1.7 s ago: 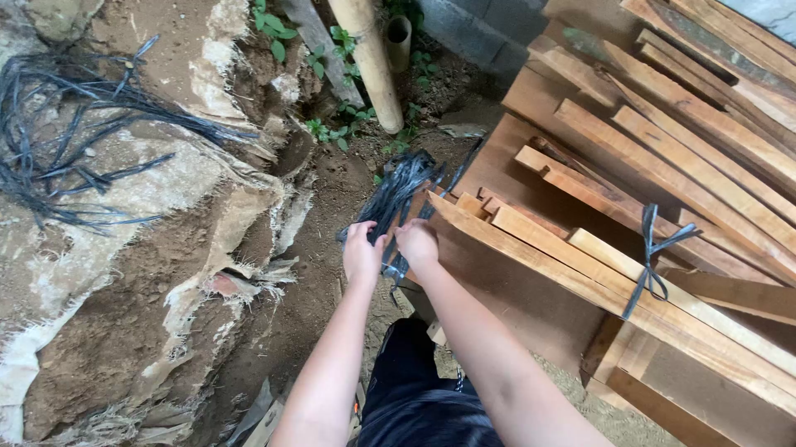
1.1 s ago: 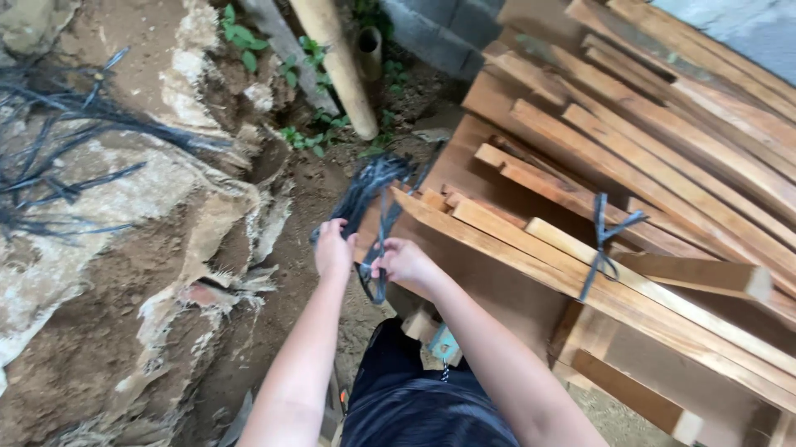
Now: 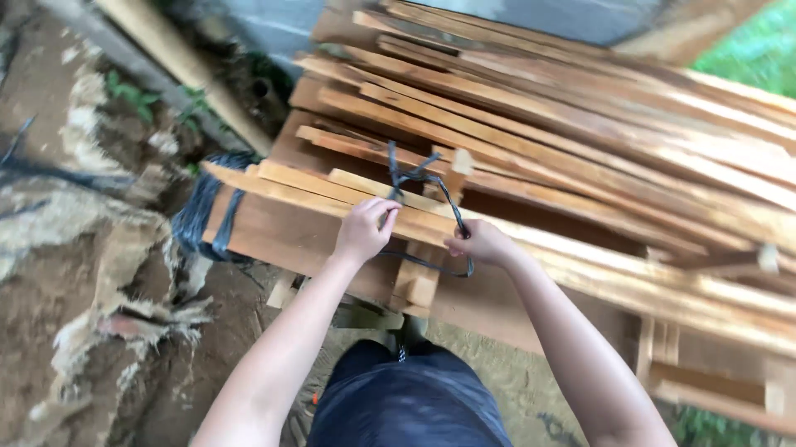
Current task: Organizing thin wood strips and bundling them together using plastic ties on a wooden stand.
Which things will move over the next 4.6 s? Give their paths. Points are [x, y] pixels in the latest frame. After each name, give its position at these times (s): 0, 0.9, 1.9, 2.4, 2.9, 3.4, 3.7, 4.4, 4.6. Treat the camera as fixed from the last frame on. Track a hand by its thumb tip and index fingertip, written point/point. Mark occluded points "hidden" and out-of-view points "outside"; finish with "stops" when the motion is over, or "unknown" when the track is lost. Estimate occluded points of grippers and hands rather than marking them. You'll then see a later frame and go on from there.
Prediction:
black plastic tie: [460, 227] [625, 292] [636, 288] [627, 294] [637, 290] [643, 289] [635, 295] stops
left hand: [398, 210]/[401, 209] [564, 259]/[558, 219] [569, 278]/[582, 225] [622, 241]/[589, 236] [644, 247]/[586, 247] [655, 250]/[594, 250] [653, 253]/[604, 251] [654, 250]/[600, 251] [651, 253]/[595, 252]
right hand: [450, 249]/[458, 249] [634, 277]/[603, 279] [637, 259]/[614, 279] [629, 263]/[609, 284] [628, 272]/[601, 278] [639, 269]/[605, 275] [633, 269]/[611, 281] [628, 265]/[599, 279] [630, 265]/[602, 277]

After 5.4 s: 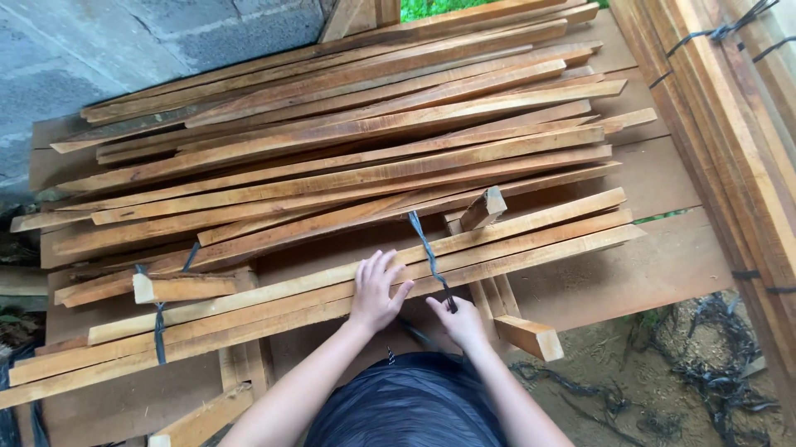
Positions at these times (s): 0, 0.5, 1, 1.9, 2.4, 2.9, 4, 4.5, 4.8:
black plastic tie: [449, 299] [419, 300] [465, 337] [414, 340] [415, 257] [410, 234] [417, 236] [434, 237] [418, 227]
left hand: [411, 282]/[403, 268] [415, 301]/[416, 308] [388, 275]/[369, 249] [401, 270]/[385, 278] [417, 226]/[420, 243] [412, 212]/[418, 230] [420, 220]/[420, 233] [409, 213]/[412, 225] [423, 216]/[422, 226]
right hand: [428, 304]/[441, 319] [424, 281]/[415, 284] [462, 335]/[459, 344] [414, 350]/[418, 347] [423, 330]/[422, 340] [422, 274]/[420, 289] [422, 245]/[418, 236] [435, 240]/[423, 238] [418, 237]/[408, 231]

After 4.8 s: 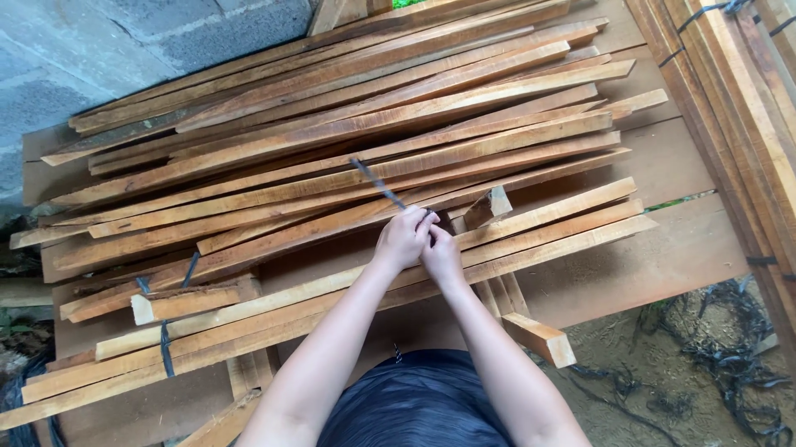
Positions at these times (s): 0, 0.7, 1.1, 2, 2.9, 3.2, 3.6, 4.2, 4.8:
black plastic tie: [427, 226] [423, 230] [429, 229] [429, 235] [431, 236] [436, 238] [436, 238] [437, 232] [440, 216]
left hand: [433, 216]/[431, 225] [422, 218]/[425, 235] [431, 223]/[432, 228] [429, 232]/[426, 239] [428, 227]/[431, 231] [428, 243]/[432, 239] [427, 240]/[431, 235] [421, 236]/[423, 230] [411, 219]/[411, 217]
right hand: [427, 236]/[417, 230] [429, 226]/[422, 234] [435, 221]/[431, 232] [437, 241]/[431, 236] [444, 245]/[436, 234] [443, 245]/[436, 239] [434, 243]/[437, 241] [442, 241]/[442, 236] [458, 227]/[446, 235]

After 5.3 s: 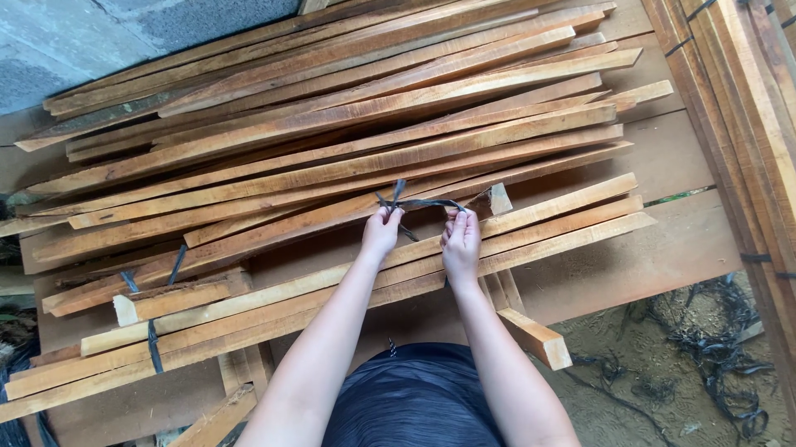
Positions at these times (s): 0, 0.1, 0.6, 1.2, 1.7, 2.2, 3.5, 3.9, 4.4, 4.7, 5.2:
black plastic tie: [442, 205] [443, 205] [456, 202] [418, 203] [423, 214] [449, 212] [425, 229] stops
left hand: [403, 211]/[402, 217] [393, 206]/[404, 208] [404, 209]/[414, 217] [431, 183]/[441, 194] [410, 235]/[419, 211] [414, 219]/[415, 235] [424, 224]/[435, 236] [435, 232]/[442, 220] [427, 214]/[431, 225] [427, 228]/[429, 235] [420, 218]/[421, 228]
right hand: [464, 213]/[449, 215] [464, 214]/[449, 215] [453, 200]/[442, 198] [418, 225]/[419, 229] [425, 212]/[416, 219] [446, 192]/[421, 200] [426, 254]/[422, 249] [422, 243]/[418, 241] [427, 228]/[420, 244] [436, 224]/[431, 233] [426, 223]/[419, 235]

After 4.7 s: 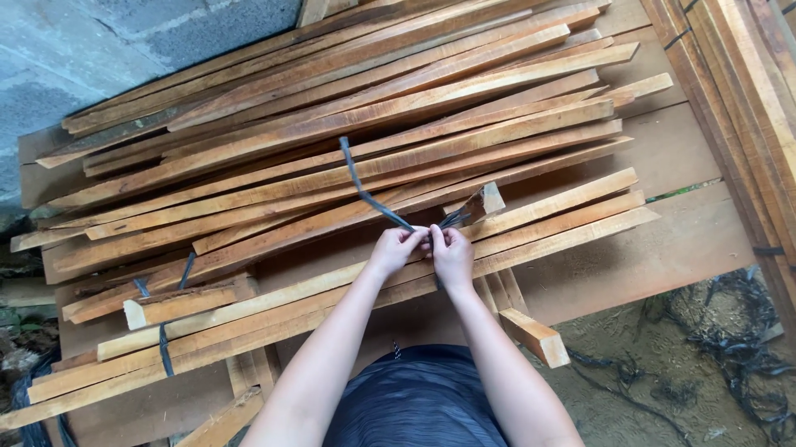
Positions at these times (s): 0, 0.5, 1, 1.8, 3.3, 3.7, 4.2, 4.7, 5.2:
black plastic tie: [422, 233] [420, 233] [421, 233] [417, 241] [403, 242] [415, 241] [414, 230] stops
left hand: [426, 232]/[430, 239] [420, 223]/[422, 233] [422, 233]/[420, 240] [418, 229]/[418, 238] [403, 214]/[402, 232] [425, 225]/[419, 242] [418, 219]/[422, 235] [407, 213]/[410, 230] [417, 209]/[423, 223]
right hand: [435, 228]/[430, 237] [425, 227]/[419, 240] [423, 245]/[429, 232] [424, 246]/[421, 227] [412, 256]/[418, 262] [414, 254]/[421, 259] [414, 252]/[420, 258] [413, 256]/[419, 265] [409, 258]/[415, 261]

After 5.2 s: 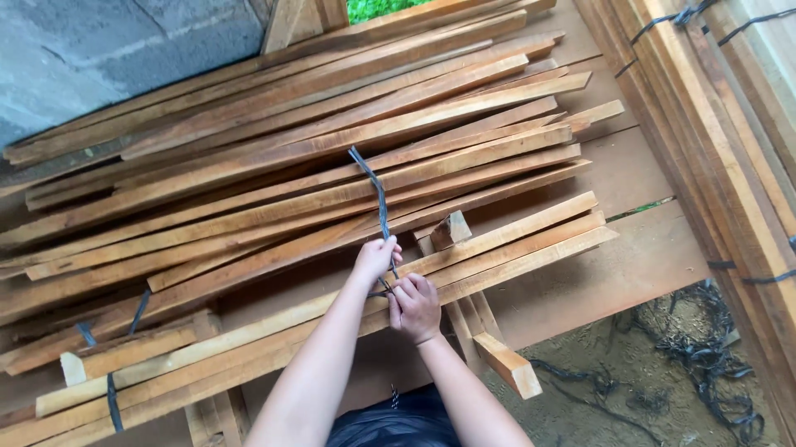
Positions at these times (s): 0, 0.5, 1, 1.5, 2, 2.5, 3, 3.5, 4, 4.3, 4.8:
left hand: [394, 239]/[401, 253] [391, 251]/[395, 264] [385, 255]/[391, 269] [389, 250]/[395, 255] [401, 260]/[393, 277] [394, 249]/[387, 276] [391, 262]/[392, 275] [393, 269]/[396, 275] [392, 254]/[398, 261] [389, 251]/[385, 260] [381, 238]/[387, 244]
right hand: [387, 291]/[392, 294] [394, 283]/[394, 278] [402, 264]/[400, 272] [401, 264]/[396, 276] [393, 267]/[391, 277] [388, 267]/[390, 273] [388, 279]/[400, 255] [392, 294]/[390, 283] [384, 282]/[385, 290] [385, 286]/[386, 290] [397, 267]/[388, 270]

